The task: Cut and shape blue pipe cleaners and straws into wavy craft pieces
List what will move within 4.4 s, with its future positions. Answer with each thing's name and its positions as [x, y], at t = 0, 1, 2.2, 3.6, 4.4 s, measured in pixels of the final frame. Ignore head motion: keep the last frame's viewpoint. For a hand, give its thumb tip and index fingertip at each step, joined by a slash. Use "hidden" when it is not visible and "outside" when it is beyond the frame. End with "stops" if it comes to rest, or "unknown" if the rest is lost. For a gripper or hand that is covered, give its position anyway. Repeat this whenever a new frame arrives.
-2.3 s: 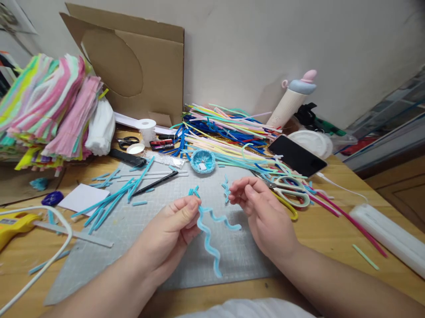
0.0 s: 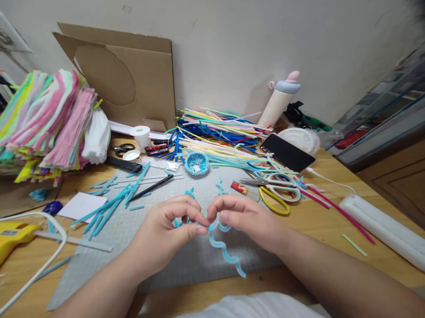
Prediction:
wavy light blue pipe cleaner: [214, 234] [213, 218] [210, 214] [211, 226] [212, 234]
left hand: [211, 227]/[209, 228] [207, 211]/[204, 217] [204, 212]/[202, 206] [204, 226]/[209, 227] [204, 232]/[210, 234]
right hand: [217, 216]/[211, 221] [216, 226]/[208, 207] [215, 210]/[214, 213] [216, 223]/[217, 226] [222, 235]/[218, 239]

